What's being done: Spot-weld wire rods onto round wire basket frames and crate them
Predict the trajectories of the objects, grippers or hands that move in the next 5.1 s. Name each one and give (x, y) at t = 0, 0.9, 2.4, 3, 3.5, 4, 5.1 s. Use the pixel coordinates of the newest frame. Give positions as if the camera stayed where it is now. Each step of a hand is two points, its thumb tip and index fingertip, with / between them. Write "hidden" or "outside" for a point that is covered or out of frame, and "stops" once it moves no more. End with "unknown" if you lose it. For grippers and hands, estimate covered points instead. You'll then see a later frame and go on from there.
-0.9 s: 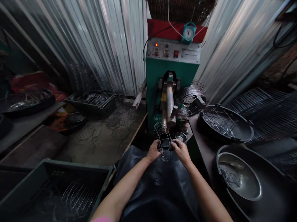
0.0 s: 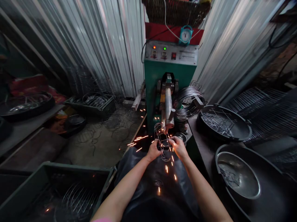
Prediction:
left hand: (162, 150)/(161, 144) (166, 154)/(161, 147) (163, 139)/(159, 138) (164, 137)/(160, 139) (162, 139)/(160, 139) (160, 133)/(161, 138) (159, 149)/(162, 144)
right hand: (169, 139)/(169, 141) (172, 150)/(170, 149) (168, 140)/(167, 140) (170, 141)/(170, 143) (171, 150)/(170, 150) (168, 138)/(168, 140) (171, 147)/(170, 149)

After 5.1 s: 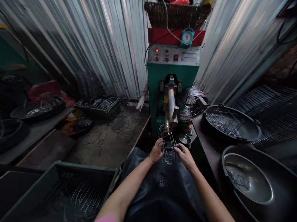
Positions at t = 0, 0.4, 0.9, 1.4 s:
left hand: (162, 150)/(165, 144) (162, 150)/(165, 144) (163, 151)/(164, 143) (165, 148)/(164, 138)
right hand: (174, 147)/(174, 149) (173, 145)/(172, 148) (174, 151)/(173, 152) (173, 140)/(172, 141)

